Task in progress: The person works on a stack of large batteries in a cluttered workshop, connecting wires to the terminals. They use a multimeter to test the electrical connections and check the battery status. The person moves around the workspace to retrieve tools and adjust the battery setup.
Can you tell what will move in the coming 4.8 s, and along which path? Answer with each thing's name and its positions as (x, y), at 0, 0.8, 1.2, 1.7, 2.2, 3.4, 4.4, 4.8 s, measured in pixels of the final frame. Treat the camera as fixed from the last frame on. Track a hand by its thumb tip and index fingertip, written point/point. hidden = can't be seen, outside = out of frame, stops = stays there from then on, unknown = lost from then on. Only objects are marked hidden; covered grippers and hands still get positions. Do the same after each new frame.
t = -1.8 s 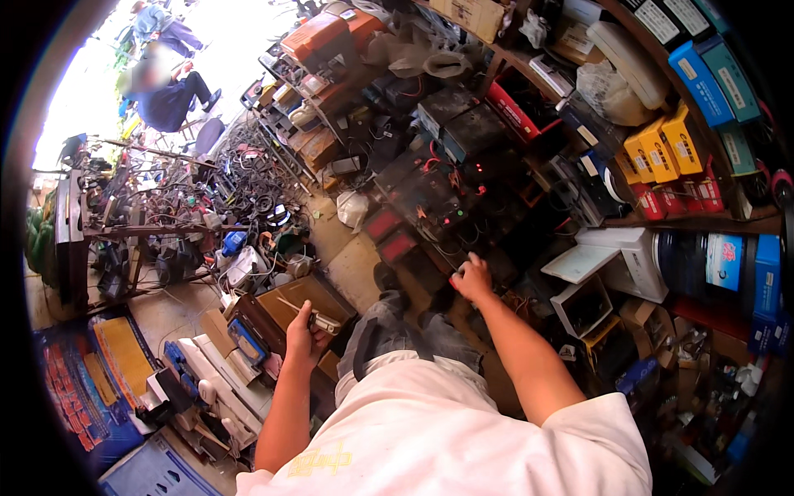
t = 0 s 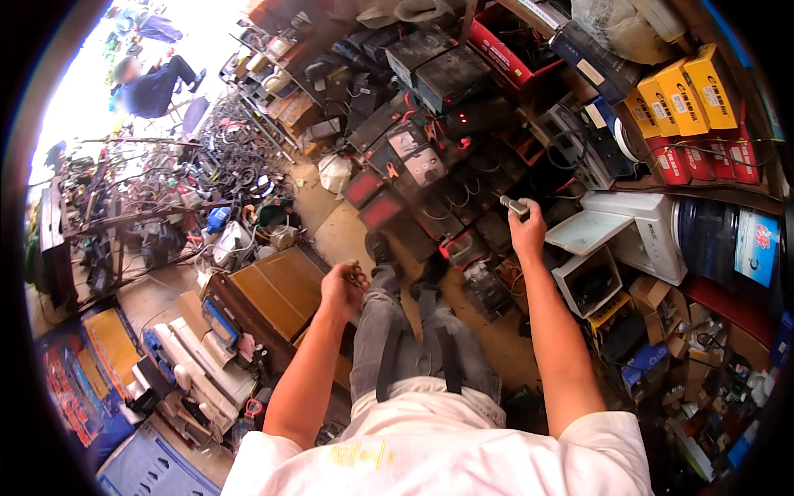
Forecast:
stubby metal-handled screwdriver: (512, 205) (506, 153) (505, 158) hidden hidden hidden hidden hidden
left hand: (351, 262)/(355, 264) (371, 126)/(368, 137) (371, 128)/(370, 143) (375, 124)/(376, 139) (372, 126)/(372, 141) (375, 125)/(377, 142) (373, 128)/(373, 143) (373, 129)/(371, 143)
right hand: (513, 210)/(523, 200) (500, 158)/(507, 147) (500, 159)/(509, 150) (504, 153)/(505, 143) (499, 142)/(504, 131) (507, 149)/(513, 143) (503, 151)/(510, 149) (501, 152)/(508, 150)

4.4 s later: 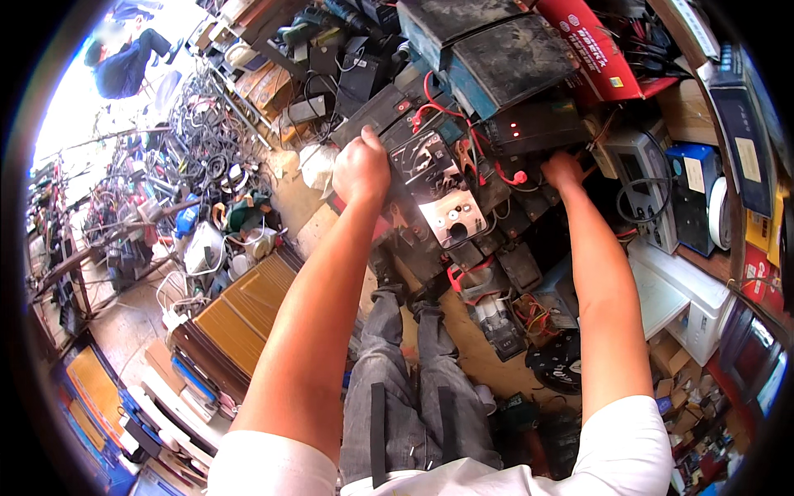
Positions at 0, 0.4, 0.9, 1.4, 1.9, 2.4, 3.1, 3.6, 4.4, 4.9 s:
stubby metal-handled screwdriver: hidden hidden hidden hidden hidden (600, 212) (753, 220) (759, 194) (745, 198) (669, 233)
right hand: (546, 165)/(552, 162) (542, 166)/(549, 162) (543, 166)/(549, 161) (540, 164)/(548, 159) (534, 165)/(542, 161) (608, 195)/(612, 199) (763, 288)/(771, 242) (753, 287)/(767, 245) (748, 275)/(768, 206) (641, 227)/(674, 161)

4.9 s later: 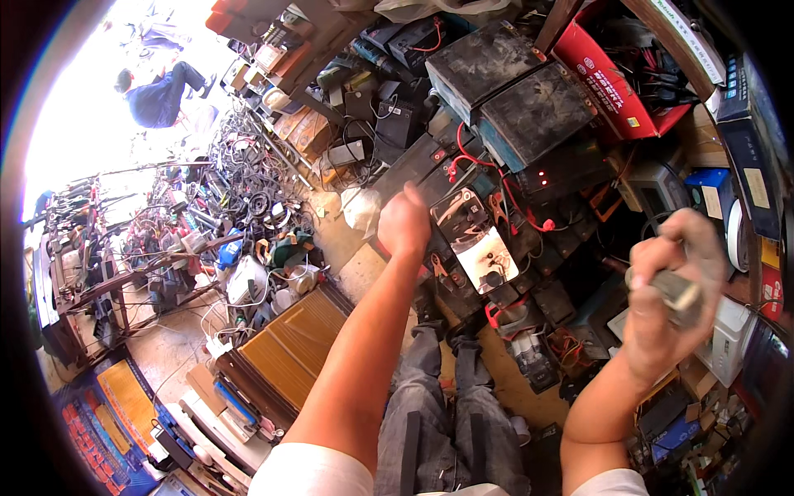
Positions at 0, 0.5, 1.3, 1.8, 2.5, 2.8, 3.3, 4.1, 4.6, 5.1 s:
stubby metal-handled screwdriver: (667, 290) (579, 296) (562, 288) (565, 257) (556, 241) (550, 234) (557, 222) hidden hidden (536, 253)
right hand: (642, 287)/(678, 221) (565, 298)/(571, 275) (553, 296)/(566, 279) (560, 255)/(570, 251) (552, 243)/(563, 234) (549, 244)/(558, 231) (551, 225)/(562, 222) (554, 232)/(563, 217) (554, 230)/(557, 219) (533, 262)/(544, 252)

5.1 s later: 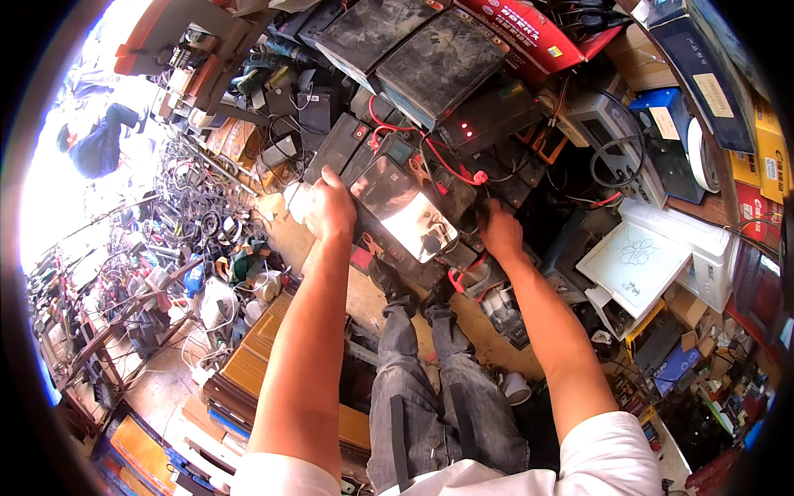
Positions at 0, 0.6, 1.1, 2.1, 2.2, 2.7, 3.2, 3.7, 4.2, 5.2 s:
left hand: (329, 166)/(332, 187) (337, 171)/(342, 187) (342, 169)/(352, 186) (347, 172)/(343, 190) (324, 172)/(329, 188) (324, 164)/(325, 179) (324, 159)/(324, 176) (328, 163)/(331, 180) (328, 164)/(331, 182) (332, 164)/(338, 182)
right hand: (482, 218)/(491, 205) (482, 223)/(483, 222) (487, 211)/(491, 197) (484, 216)/(487, 216) (476, 213)/(479, 212) (463, 250)/(471, 240) (446, 250)/(455, 230) (457, 232)/(459, 221) (454, 240)/(461, 237) (453, 235)/(456, 228)

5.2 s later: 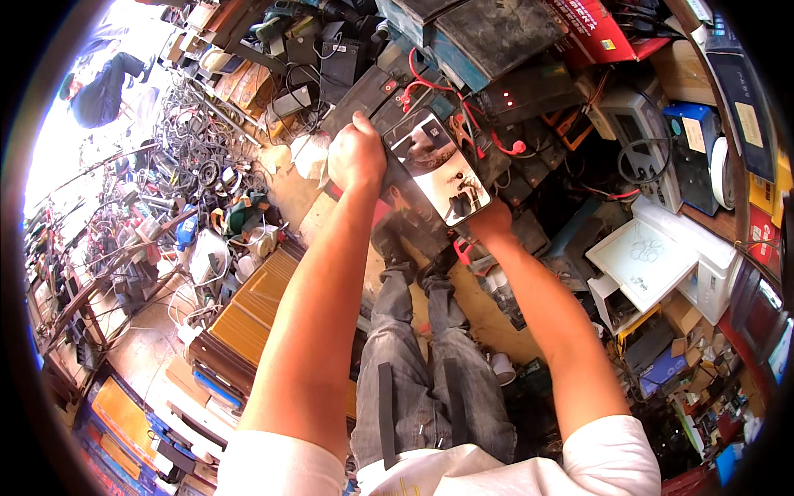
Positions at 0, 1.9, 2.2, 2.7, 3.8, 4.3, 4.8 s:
left hand: (359, 114)/(360, 135) (358, 116)/(359, 135) (359, 111)/(355, 133) (349, 111)/(344, 132) (354, 113)/(350, 131) stops
right hand: (467, 207)/(470, 200) (456, 203)/(465, 198) (464, 219)/(472, 213) (448, 235)/(455, 224) (445, 228)/(452, 229) (439, 227)/(450, 225) (442, 228)/(447, 234)

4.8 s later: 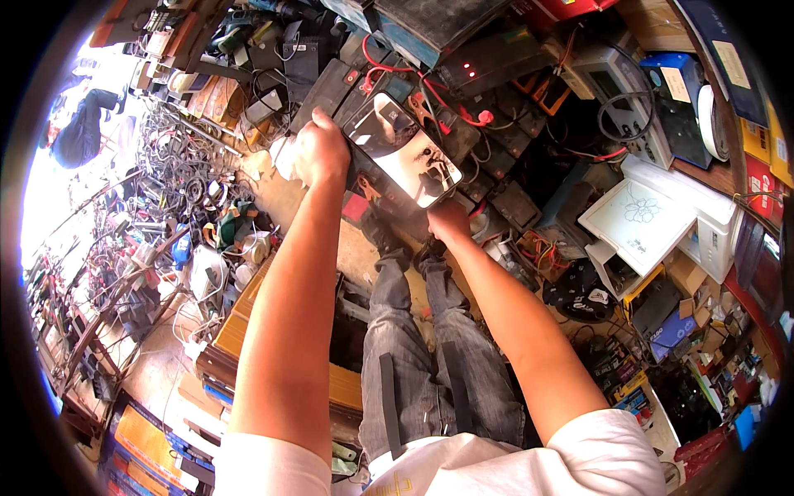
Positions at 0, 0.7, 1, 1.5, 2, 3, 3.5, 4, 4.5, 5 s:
stubby metal-handled screwdriver: hidden hidden hidden hidden (426, 221) (546, 268) (551, 263) (545, 221) (536, 171) (484, 153)
short red jumper wire: hidden hidden hidden hidden hidden (539, 252) (550, 251) (560, 272) (541, 149) (498, 145)
left hand: (318, 110)/(320, 129) (318, 110)/(321, 129) (319, 110)/(320, 130) (318, 111)/(320, 129) (312, 110)/(311, 131) (286, 97)/(282, 106) (280, 97)/(284, 110) (280, 104)/(276, 128) (295, 108)/(294, 130) (291, 114)/(290, 136)
right hand: (426, 210)/(433, 216) (432, 214)/(435, 218) (430, 218)/(433, 222) (426, 218)/(429, 217) (420, 225)/(427, 214) (546, 267)/(549, 265) (549, 258)/(554, 257) (573, 271)/(574, 269) (548, 147)/(546, 150) (505, 149)/(503, 149)

